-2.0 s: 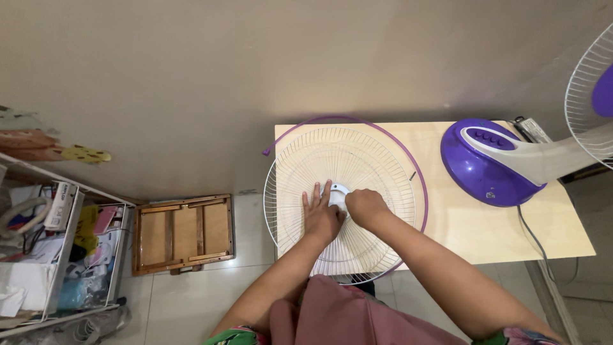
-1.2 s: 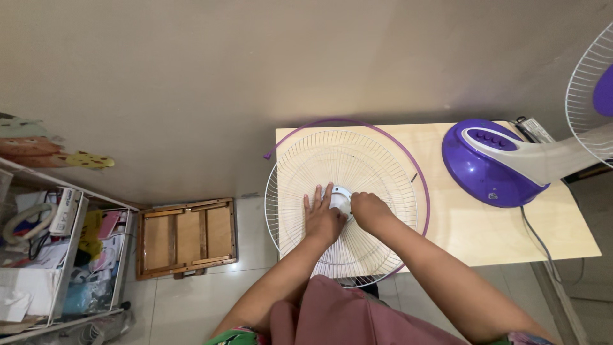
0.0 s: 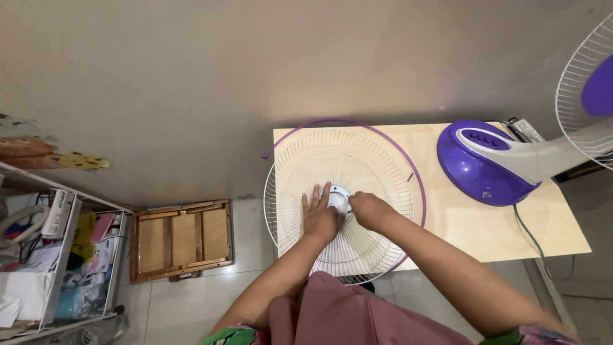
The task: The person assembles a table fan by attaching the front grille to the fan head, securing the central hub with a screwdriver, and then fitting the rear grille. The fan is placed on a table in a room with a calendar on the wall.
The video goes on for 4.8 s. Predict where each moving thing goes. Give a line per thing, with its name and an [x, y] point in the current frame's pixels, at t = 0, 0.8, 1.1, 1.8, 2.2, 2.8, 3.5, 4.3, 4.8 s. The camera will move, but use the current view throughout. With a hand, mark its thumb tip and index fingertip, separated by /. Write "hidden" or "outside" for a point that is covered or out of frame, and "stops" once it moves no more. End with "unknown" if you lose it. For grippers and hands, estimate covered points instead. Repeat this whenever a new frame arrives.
small blue-handled screwdriver: hidden [353, 207] [354, 207] [353, 209] [353, 211] [355, 210] [355, 185] [353, 192] [354, 191]
right hand: [358, 209]/[354, 207] [354, 208]/[362, 208] [354, 209]/[363, 207] [357, 211]/[362, 213] [354, 212]/[365, 213] [355, 211]/[367, 216] [363, 187]/[357, 183] [363, 193]/[355, 190] [363, 192]/[356, 188]

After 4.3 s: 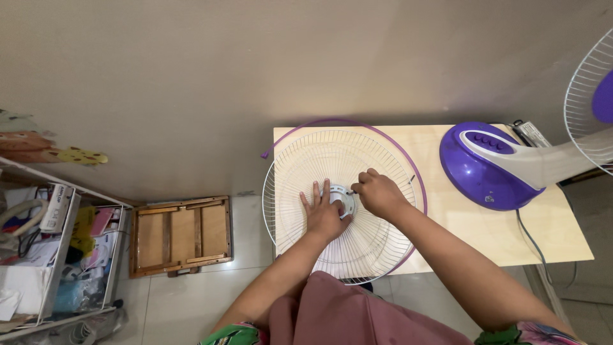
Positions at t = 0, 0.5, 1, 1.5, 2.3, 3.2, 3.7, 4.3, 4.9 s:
right hand: [363, 193]/[355, 190] [363, 192]/[357, 188] [364, 197]/[353, 192] [351, 191]/[362, 196] [353, 198]/[361, 185] [354, 197]/[359, 195] [346, 199]/[357, 194] [352, 190]/[361, 194] [355, 190]/[366, 196]

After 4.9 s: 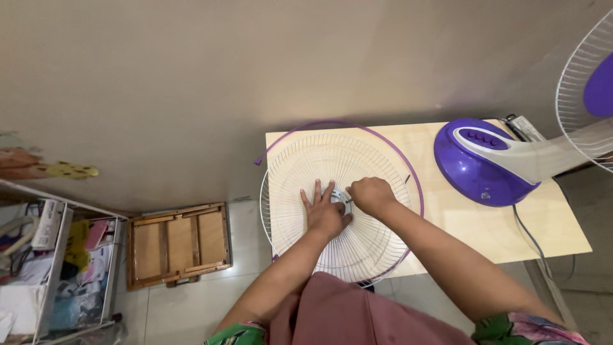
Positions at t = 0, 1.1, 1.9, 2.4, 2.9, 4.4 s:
small blue-handled screwdriver: [350, 199] [347, 201] [348, 200] [353, 197] [345, 201] [359, 186]
left hand: [351, 220]/[344, 216] [350, 219]/[342, 218] [351, 218]/[343, 216] [350, 219]/[342, 218] [349, 220]/[342, 217] [335, 213]/[325, 207]
right hand: [349, 192]/[361, 198] [354, 200]/[361, 205] [349, 198]/[359, 201] [356, 202]/[356, 195] [349, 200]/[352, 198] [360, 184]/[366, 186]

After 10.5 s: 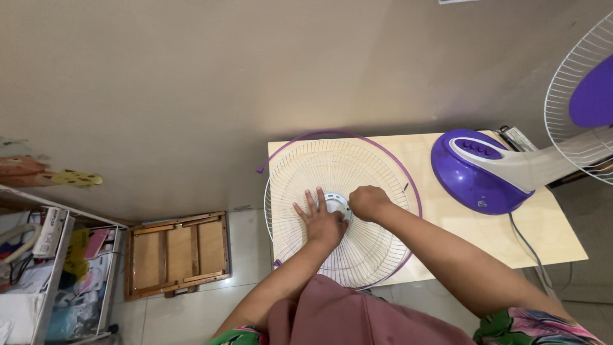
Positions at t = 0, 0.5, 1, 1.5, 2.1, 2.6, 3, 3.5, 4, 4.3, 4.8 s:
small blue-handled screwdriver: [350, 207] [351, 208] [351, 207] [349, 204] [349, 208] [350, 207] [350, 208] [350, 208] [351, 208] [356, 208] [439, 177]
left hand: [347, 225]/[340, 225] [348, 225]/[340, 222] [347, 225]/[339, 223] [347, 224]/[340, 222] [348, 225]/[340, 222] [347, 225]/[340, 222] [348, 226]/[340, 224] [348, 225]/[339, 224] [348, 225]/[338, 223] [348, 223]/[335, 223] [349, 218]/[335, 193]
right hand: [349, 205]/[357, 207] [357, 211]/[363, 210] [354, 206]/[357, 198] [350, 206]/[357, 205] [356, 208]/[357, 207] [354, 208]/[360, 207] [355, 205]/[361, 203] [356, 204]/[361, 203] [354, 203]/[363, 202] [357, 207]/[369, 209] [431, 181]/[433, 174]

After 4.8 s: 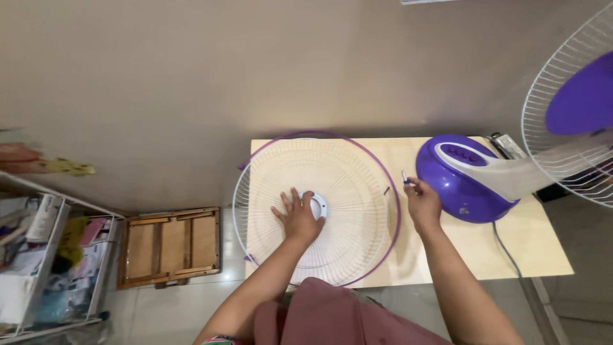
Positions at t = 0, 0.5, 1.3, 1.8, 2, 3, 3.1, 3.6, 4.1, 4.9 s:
white wire fan grille with round hub: [310, 209] [306, 213] [310, 209] [309, 210] [307, 209] [300, 206] [300, 202] [318, 198] [311, 192] [318, 187]
small blue-handled screwdriver: [410, 183] [410, 194] hidden hidden hidden [408, 197] stops
left hand: [322, 221]/[310, 195] [345, 214]/[333, 192] [351, 227]/[337, 209] [335, 222]/[322, 205] [314, 215]/[303, 200] [229, 195]/[230, 182] [232, 185]/[232, 171] [252, 182]/[250, 174] [249, 192]/[239, 182] [264, 157]/[260, 137]
right hand: [406, 186]/[409, 179] [406, 199]/[408, 191] [383, 194]/[380, 195] [391, 182]/[390, 180] [389, 182]/[384, 185] [255, 275]/[263, 252] [261, 262]/[263, 249] [286, 245]/[282, 239] [311, 219]/[313, 216] [301, 249]/[305, 234]

